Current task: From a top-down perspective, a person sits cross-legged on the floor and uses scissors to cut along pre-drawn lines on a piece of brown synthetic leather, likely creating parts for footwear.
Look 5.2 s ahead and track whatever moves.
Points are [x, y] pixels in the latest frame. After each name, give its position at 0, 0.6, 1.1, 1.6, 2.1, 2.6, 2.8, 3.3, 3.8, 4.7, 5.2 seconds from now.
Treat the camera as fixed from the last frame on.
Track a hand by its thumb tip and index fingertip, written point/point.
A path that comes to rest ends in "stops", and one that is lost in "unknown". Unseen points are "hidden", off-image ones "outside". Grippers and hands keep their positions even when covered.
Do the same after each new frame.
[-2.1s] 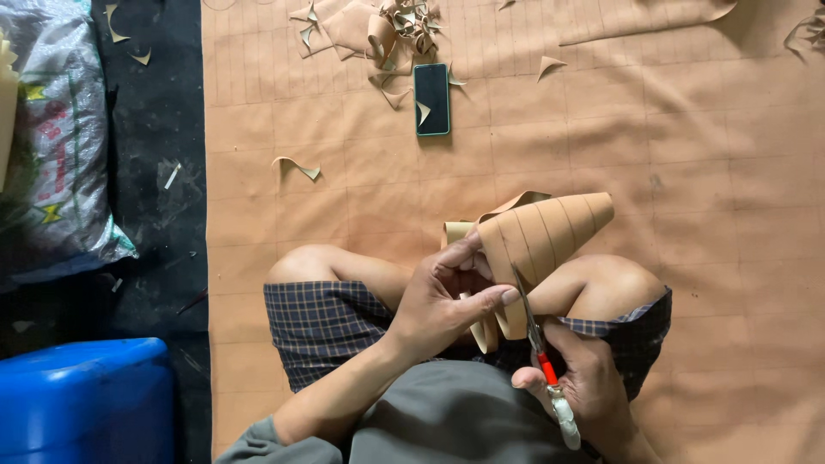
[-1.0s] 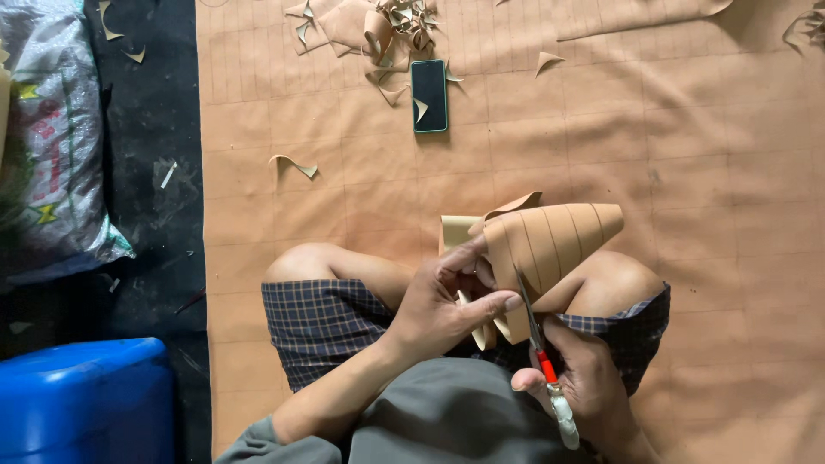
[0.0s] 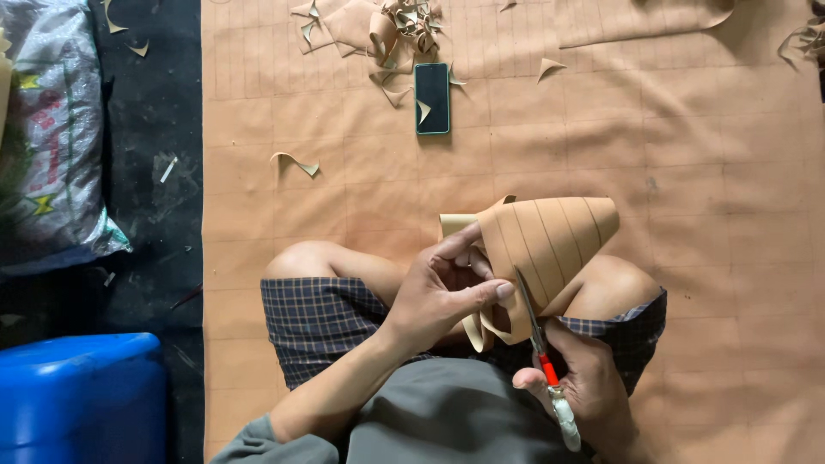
red and white handled scissors: [544, 357] [547, 356] [549, 354] [547, 358] [544, 356] [536, 347] [536, 345] [535, 347] [534, 347] [531, 355] [525, 340]
wide lined tan leather band: [535, 245] [537, 247] [543, 253] [535, 253] [537, 257] [531, 240] [532, 237] [528, 236] [529, 244] [537, 252] [492, 174]
left hand: [508, 290]/[500, 222] [515, 302]/[500, 226] [523, 313]/[520, 242] [518, 298]/[501, 290] [515, 295]/[511, 279] [504, 281]/[496, 264] [507, 284]/[512, 240] [507, 291]/[500, 262] [506, 301]/[505, 270] [504, 302]/[491, 287] [458, 207]/[460, 160]
right hand: [521, 377]/[544, 366] [525, 379]/[541, 363] [525, 375]/[533, 356] [523, 379]/[535, 356] [523, 381]/[535, 365] [518, 375]/[528, 356] [513, 373]/[520, 344] [512, 366]/[528, 352] [512, 369]/[531, 353] [515, 385]/[522, 363] [501, 361]/[496, 309]

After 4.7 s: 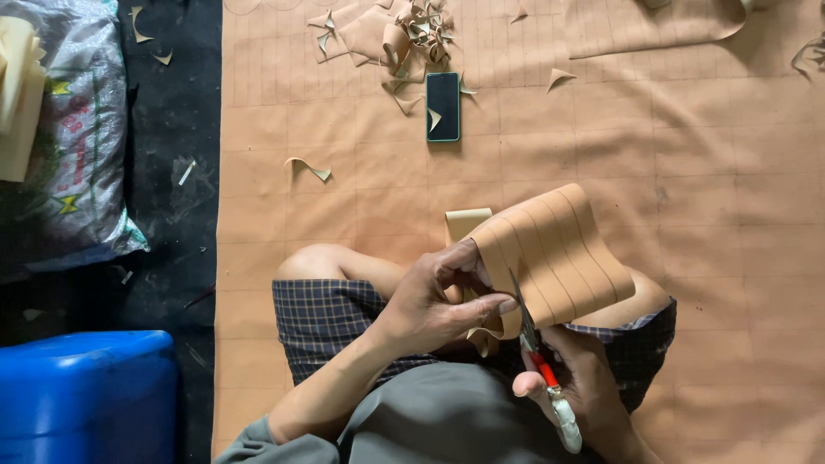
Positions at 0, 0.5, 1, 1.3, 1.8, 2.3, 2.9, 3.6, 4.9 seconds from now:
red and white handled scissors: [538, 358] [531, 343] [555, 319] [552, 329] [512, 363] [502, 354] [505, 358] stops
wide lined tan leather band: [544, 255] [500, 179] [464, 121] [439, 81] [437, 230] [440, 246] [441, 247] [449, 251] [454, 246]
left hand: [511, 303]/[498, 288] [466, 210]/[469, 165] unknown
right hand: [521, 386]/[528, 366] [508, 362]/[503, 313] [545, 336]/[524, 294] [547, 347]/[518, 307] [495, 379]/[488, 366] [491, 370]/[475, 351] [477, 376]/[491, 346] [492, 386]/[490, 353] [490, 380]/[492, 347]

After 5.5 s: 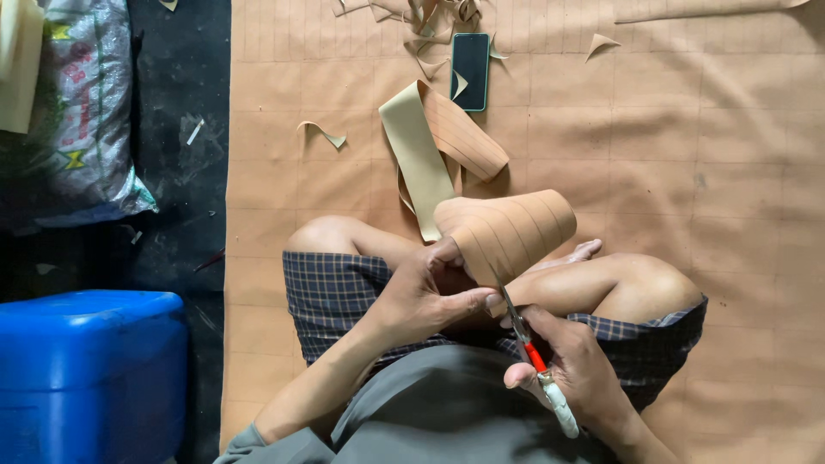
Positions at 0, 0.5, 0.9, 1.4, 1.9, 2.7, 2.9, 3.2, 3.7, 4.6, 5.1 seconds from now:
wide lined tan leather band: [487, 226] [492, 229] [490, 231] [493, 219] [503, 220] [502, 230] [506, 236] [500, 237] [494, 228] [486, 225] [493, 229]
left hand: [500, 295]/[496, 277] [506, 307]/[498, 297] [497, 291]/[504, 259] [502, 290]/[505, 267] [510, 301]/[514, 272] [505, 297]/[506, 274] [509, 309]/[510, 290] [502, 302]/[510, 267] [503, 305]/[500, 280] [492, 301]/[491, 279] [497, 304]/[499, 282]
right hand: [511, 379]/[504, 327] [513, 377]/[511, 337] [510, 376]/[510, 332] [517, 379]/[525, 344] [517, 365]/[496, 313] [515, 373]/[507, 333] [513, 380]/[504, 327] [511, 375]/[506, 329] [511, 373]/[507, 337] [512, 385]/[488, 318] [510, 377]/[505, 337]

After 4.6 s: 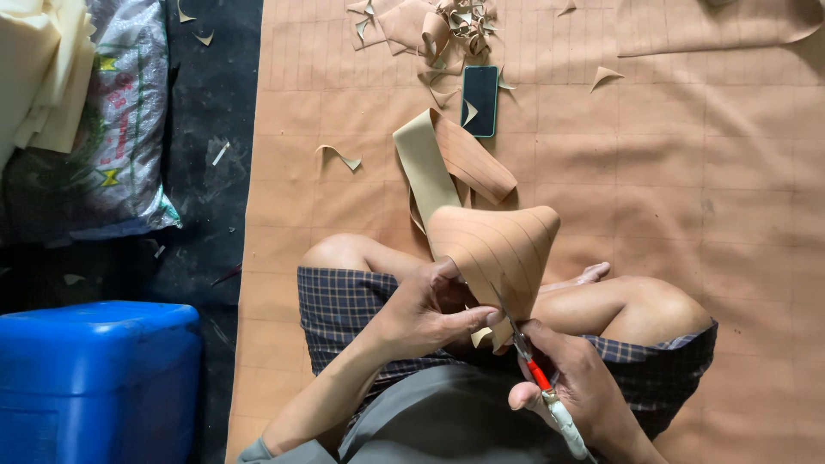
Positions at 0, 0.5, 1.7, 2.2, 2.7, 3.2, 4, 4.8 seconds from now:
red and white handled scissors: [534, 367] [539, 370] [539, 371] [534, 373] [527, 369] [518, 367] [520, 368] [513, 372]
wide lined tan leather band: [492, 242] [499, 246] [496, 249] [490, 250] [486, 249] [465, 241] [467, 247] [453, 238]
left hand: [498, 315]/[497, 294] [503, 317]/[504, 296] [494, 307]/[501, 278] [492, 316]/[500, 300] [492, 327]/[497, 322] [471, 306]/[479, 291] [470, 320]/[477, 309] [459, 315]/[458, 301]
right hand: [516, 396]/[495, 333] [516, 390]/[511, 353] [512, 401]/[516, 357] [512, 401]/[503, 361] [508, 391]/[498, 361] [499, 402]/[498, 362] [491, 392]/[511, 367] [494, 402]/[497, 372]

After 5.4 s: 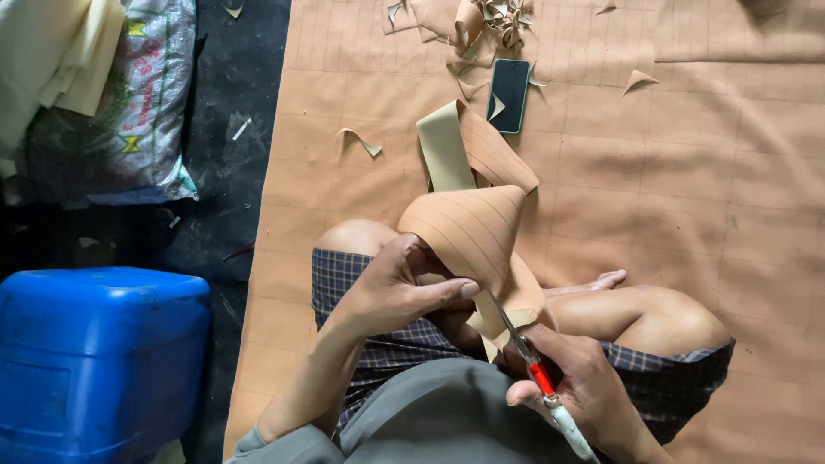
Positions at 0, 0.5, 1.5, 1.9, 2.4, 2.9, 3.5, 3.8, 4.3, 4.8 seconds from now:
red and white handled scissors: [536, 370] [534, 370] [537, 356] [537, 362] [533, 362] [527, 358] [529, 355] [533, 358] [540, 359] [543, 366]
wide lined tan leather band: [474, 229] [475, 237] [499, 216] [507, 216] [503, 212] [505, 221] [510, 225] [510, 226] [512, 224] [517, 231]
left hand: [481, 289]/[485, 273] [480, 305]/[477, 296] [490, 251]/[493, 227] [492, 259]/[496, 240] [492, 271]/[495, 252] [490, 273]/[490, 260] [484, 281]/[492, 272] [479, 286]/[494, 273] [490, 257]/[497, 265] [492, 254]/[496, 263]
right hand: [513, 395]/[516, 361] [513, 398]/[525, 374] [510, 376]/[519, 350] [519, 392]/[520, 365] [515, 395]/[518, 365] [520, 393]/[499, 343] [513, 387]/[504, 337] [512, 383]/[510, 343] [518, 396]/[513, 333] [524, 400]/[518, 345]

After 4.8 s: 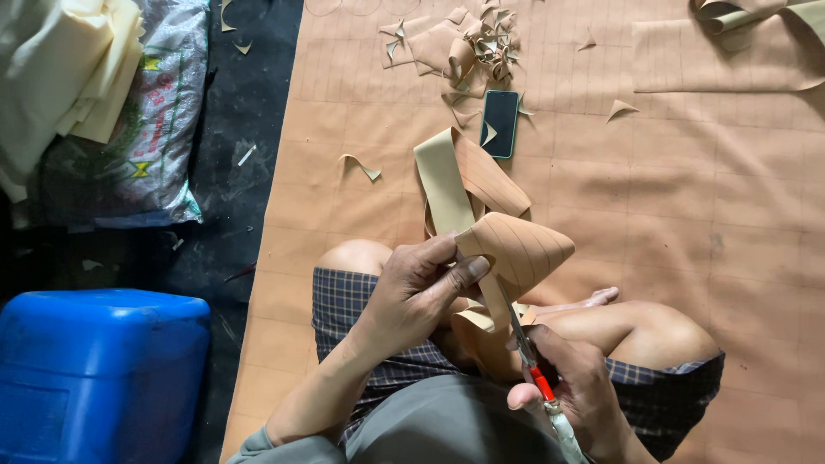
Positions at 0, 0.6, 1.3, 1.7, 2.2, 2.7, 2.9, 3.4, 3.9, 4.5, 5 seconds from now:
red and white handled scissors: [534, 370] [533, 367] [535, 361] [538, 359] [538, 362] [536, 355] [536, 354] [535, 351] [570, 340] [793, 280] hidden
wide lined tan leather band: [505, 242] [510, 242] [514, 244] [498, 231] [495, 230] [462, 220] [462, 220] [463, 220] [470, 216] [470, 216] [518, 236]
narrow tan leather strip: hidden hidden hidden hidden hidden [498, 301] [499, 304] [505, 301] [512, 307] [536, 204] hidden
left hand: [483, 264]/[488, 273] [490, 272]/[487, 289] [493, 272]/[464, 290] [497, 269]/[479, 293] [502, 273]/[483, 297] [508, 280]/[494, 303] [506, 280]/[494, 301] [508, 274]/[503, 306] [511, 307]/[500, 320] [245, 152]/[255, 159] [518, 351]/[515, 304]
right hand: [516, 400]/[511, 353] [514, 398]/[504, 343] [515, 393]/[508, 336] [511, 395]/[510, 325] [518, 392]/[509, 335] [515, 382]/[510, 329] [516, 385]/[509, 329] [513, 380]/[507, 321] [518, 344]/[539, 313] [718, 281]/[715, 266] unknown

